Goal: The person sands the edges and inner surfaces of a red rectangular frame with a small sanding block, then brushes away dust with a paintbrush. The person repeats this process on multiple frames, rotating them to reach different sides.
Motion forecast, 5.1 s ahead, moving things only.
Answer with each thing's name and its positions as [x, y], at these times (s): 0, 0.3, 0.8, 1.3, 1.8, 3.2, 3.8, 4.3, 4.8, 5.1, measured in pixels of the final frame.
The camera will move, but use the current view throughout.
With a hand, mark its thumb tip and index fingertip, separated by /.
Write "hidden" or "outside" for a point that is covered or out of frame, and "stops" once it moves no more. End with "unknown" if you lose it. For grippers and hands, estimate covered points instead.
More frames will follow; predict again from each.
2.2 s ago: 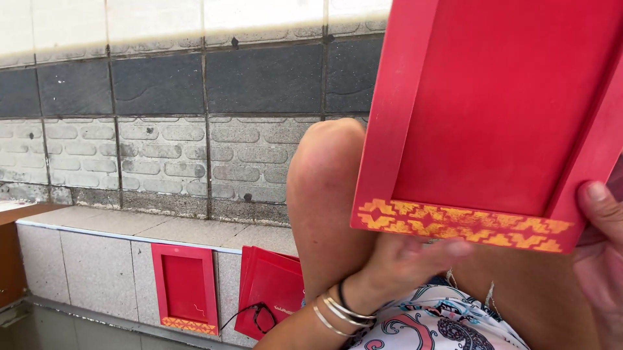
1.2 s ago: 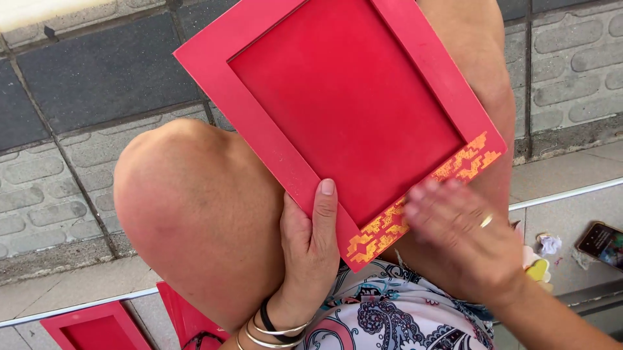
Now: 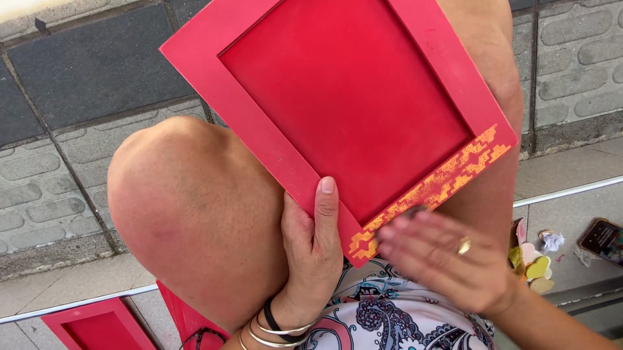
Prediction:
red frame with orange patterned border: [343, 92] [346, 94] [345, 85] [347, 89] [347, 88] [345, 93] [345, 90] [345, 95] [370, 94] [376, 97]
small maroon sanding block: [404, 220] [395, 223] [470, 157] [457, 183] [464, 177] [389, 226] [392, 221] [400, 222] stops
left hand: [324, 183]/[321, 159] [326, 183]/[318, 155] [330, 183]/[324, 159] [333, 184]/[326, 160] [331, 182]/[324, 158] [323, 185]/[334, 180] [318, 198]/[334, 186] [320, 211]/[326, 178] [327, 219]/[336, 191] [328, 220]/[338, 196]
right hand: [399, 254]/[388, 240] [388, 262]/[381, 242] [460, 200]/[435, 193] [452, 222]/[434, 204] [461, 208]/[445, 189] [399, 271]/[381, 250] [397, 207]/[400, 191] [381, 238]/[399, 214] [381, 236]/[396, 216] [379, 230]/[401, 217]

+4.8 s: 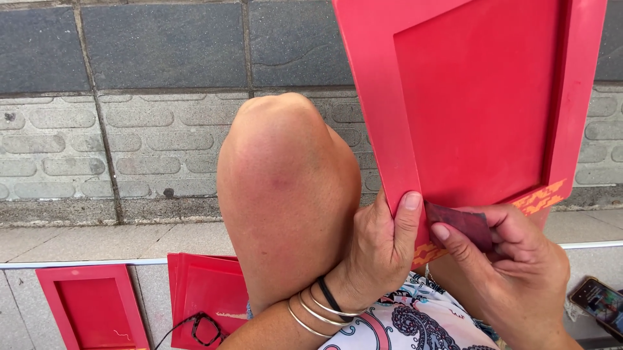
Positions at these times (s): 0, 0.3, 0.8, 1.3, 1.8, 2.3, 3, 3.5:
red frame with orange patterned border: [477, 105] [483, 108] [476, 105] [495, 112] [495, 117] [493, 120] [520, 138] [513, 140]
small maroon sanding block: [459, 225] [461, 220] [479, 244] [471, 231] [469, 221] [466, 232] [477, 215] [464, 246]
left hand: [414, 202]/[415, 184] [415, 202]/[418, 188] [414, 199]/[417, 187] [426, 206]/[422, 194] [422, 206]/[421, 194] [420, 208]/[421, 195] [427, 217]/[431, 207] [423, 213]/[428, 203]
right hand: [441, 232]/[456, 217] [441, 226]/[464, 218] [455, 259]/[460, 229] [445, 239]/[440, 243] [443, 227]/[454, 254] [444, 239]/[450, 264] [446, 224]/[434, 234] [436, 249]/[453, 278]

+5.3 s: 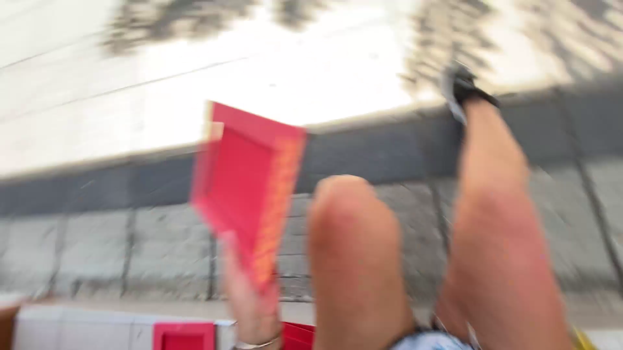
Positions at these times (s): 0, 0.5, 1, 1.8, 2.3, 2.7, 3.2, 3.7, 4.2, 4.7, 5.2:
red frame with orange patterned border: [245, 190] [155, 199] outside outside outside [312, 8] [336, 1] outside outside outside outside
paintbrush with teal handle: hidden hidden [338, 89] [299, 17] [367, 21] outside [448, 54] outside outside [425, 52] outside
left hand: [240, 247]/[212, 234] [146, 267]/[165, 242] [277, 65]/[281, 68] [282, 63]/[285, 45] [295, 60]/[304, 45] [295, 69]/[307, 65] [307, 65]/[314, 55] [305, 70]/[310, 66] [276, 37]/[276, 35] [286, 37]/[292, 41] [319, 54]/[328, 58]

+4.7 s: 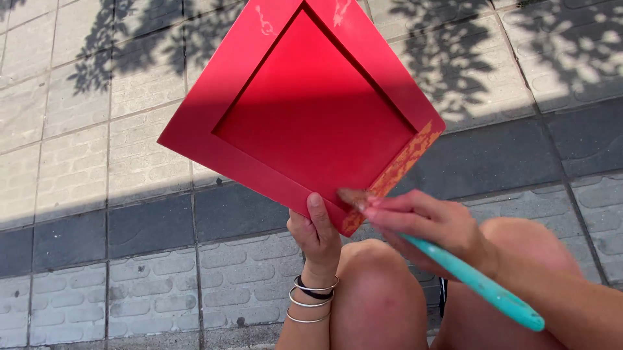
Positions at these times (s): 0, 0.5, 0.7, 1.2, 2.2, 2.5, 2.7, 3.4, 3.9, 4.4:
red frame with orange patterned border: [310, 115] [365, 144] [390, 156] [327, 137] [317, 152] [321, 156] [329, 157] [339, 191] [359, 235] [360, 211]
paintbrush with teal handle: [440, 257] [457, 195] [467, 94] [451, 163] [538, 183] [543, 160] [499, 227] [505, 239] [551, 171] [542, 242]
left hand: [314, 200]/[319, 194] [342, 212]/[350, 210] [351, 221]/[359, 213] [327, 221]/[330, 218] [305, 221]/[307, 199] [308, 229]/[315, 213] [320, 239]/[328, 230] [331, 277]/[321, 234] [238, 338]/[277, 273] [311, 281]/[324, 289]
right hand: [382, 228]/[372, 214] [383, 207]/[370, 188] [411, 105]/[417, 79] [424, 174]/[417, 154] [468, 153]/[476, 137] [470, 136]/[477, 116] [438, 205]/[429, 179] [457, 225]/[424, 199] [481, 184]/[456, 173] [499, 218]/[504, 192]

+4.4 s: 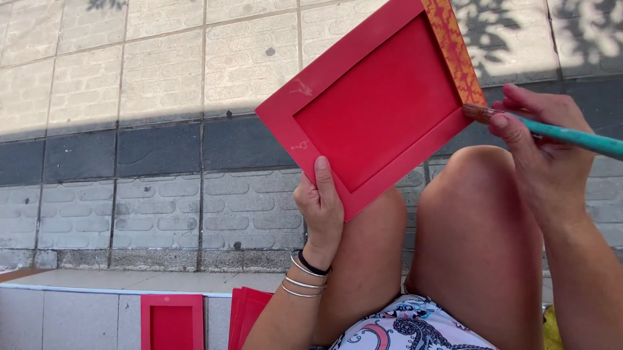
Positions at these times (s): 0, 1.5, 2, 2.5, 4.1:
red frame with orange patterned border: [378, 102] [377, 102] [383, 106] [384, 107] [411, 118]
left hand: [322, 165]/[333, 179] [309, 167]/[322, 159] [306, 169]/[321, 174] [322, 171]/[334, 174] [341, 191]/[342, 202]

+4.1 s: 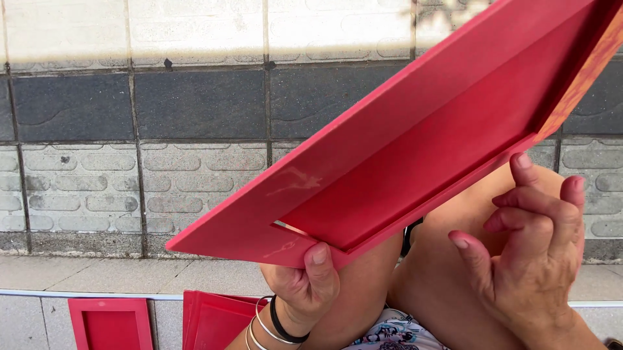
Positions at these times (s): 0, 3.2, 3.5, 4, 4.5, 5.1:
red frame with orange patterned border: [428, 136] [387, 109] [478, 163] [478, 156] [477, 160] [469, 166]
small maroon sanding block: hidden hidden outside [603, 198] [524, 236] [503, 252]
left hand: [315, 246]/[315, 251] [338, 201]/[321, 183] [450, 235]/[410, 203] [442, 242]/[410, 225] [444, 246]/[411, 228] [437, 247]/[401, 229]

